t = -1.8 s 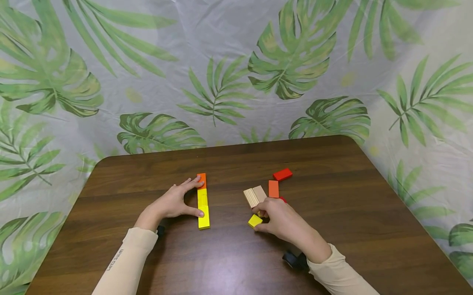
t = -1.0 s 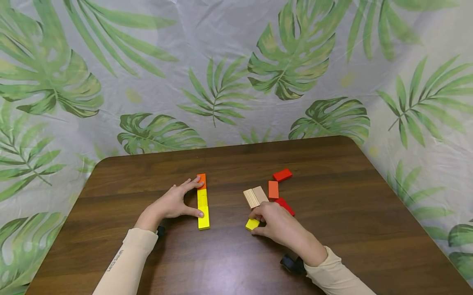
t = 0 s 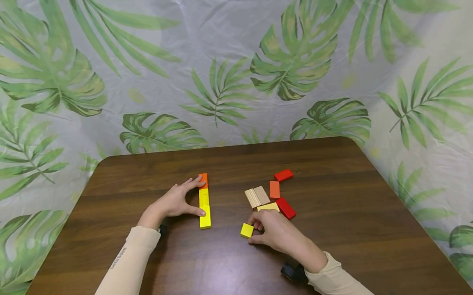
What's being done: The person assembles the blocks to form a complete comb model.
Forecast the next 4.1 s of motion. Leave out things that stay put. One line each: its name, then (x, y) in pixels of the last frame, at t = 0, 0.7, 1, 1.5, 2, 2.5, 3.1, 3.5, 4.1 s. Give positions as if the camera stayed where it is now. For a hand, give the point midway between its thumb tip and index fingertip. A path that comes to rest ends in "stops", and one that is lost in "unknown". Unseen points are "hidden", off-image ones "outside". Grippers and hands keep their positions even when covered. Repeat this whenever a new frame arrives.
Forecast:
small yellow square block: (247, 230) (244, 231) (244, 231) (244, 230) (242, 228) (236, 228) (226, 229) (220, 230) (212, 230)
right hand: (255, 236) (252, 234) (253, 233) (254, 232) (253, 230) (246, 229) (236, 231) (229, 231) (222, 231)

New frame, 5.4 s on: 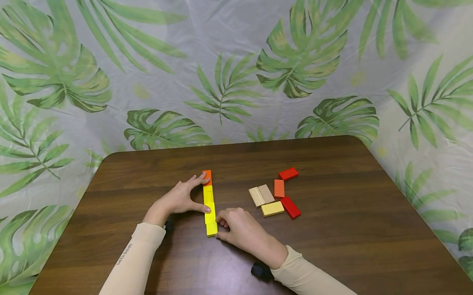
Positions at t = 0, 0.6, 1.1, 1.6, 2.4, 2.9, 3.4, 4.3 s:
right hand: (221, 228) (220, 228) (220, 230) (220, 230) (220, 229) (220, 229) (219, 229) (233, 224)

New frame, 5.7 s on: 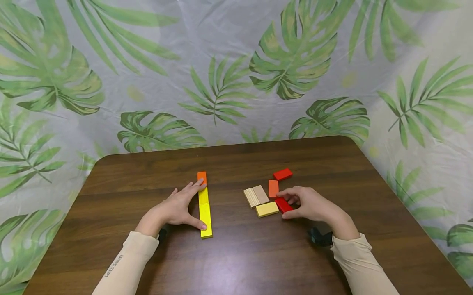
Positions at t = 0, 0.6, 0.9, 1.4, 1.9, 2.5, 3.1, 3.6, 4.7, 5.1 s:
dark red rectangular block: (285, 206) (285, 208) (285, 208) (285, 208) (285, 211) (285, 209) (276, 207) (256, 219) (223, 240) (218, 244)
right hand: (283, 206) (287, 209) (287, 209) (288, 209) (290, 209) (291, 209) (282, 208) (262, 220) (229, 241) (225, 244)

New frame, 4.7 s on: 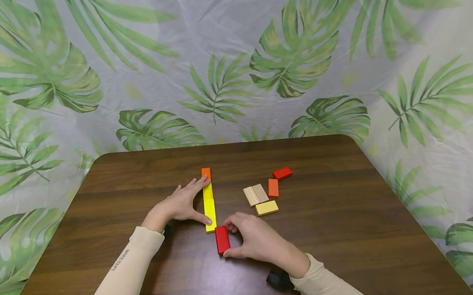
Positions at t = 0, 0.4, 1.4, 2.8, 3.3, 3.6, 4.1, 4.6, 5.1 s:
dark red rectangular block: (222, 239) (218, 243) (214, 244) stops
right hand: (229, 240) (225, 243) (221, 244) stops

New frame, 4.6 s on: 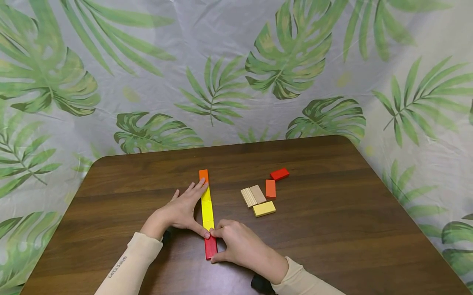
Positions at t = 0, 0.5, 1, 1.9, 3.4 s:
right hand: (215, 245) (216, 246) (216, 246) (279, 179) (292, 174)

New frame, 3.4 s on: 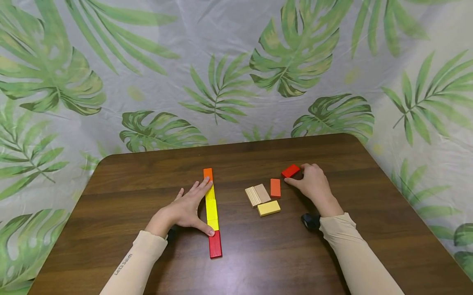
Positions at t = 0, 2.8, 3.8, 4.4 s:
bright red rectangular block: (290, 171) (274, 188) (251, 211) (237, 231)
right hand: (297, 173) (282, 192) (260, 213) (246, 232)

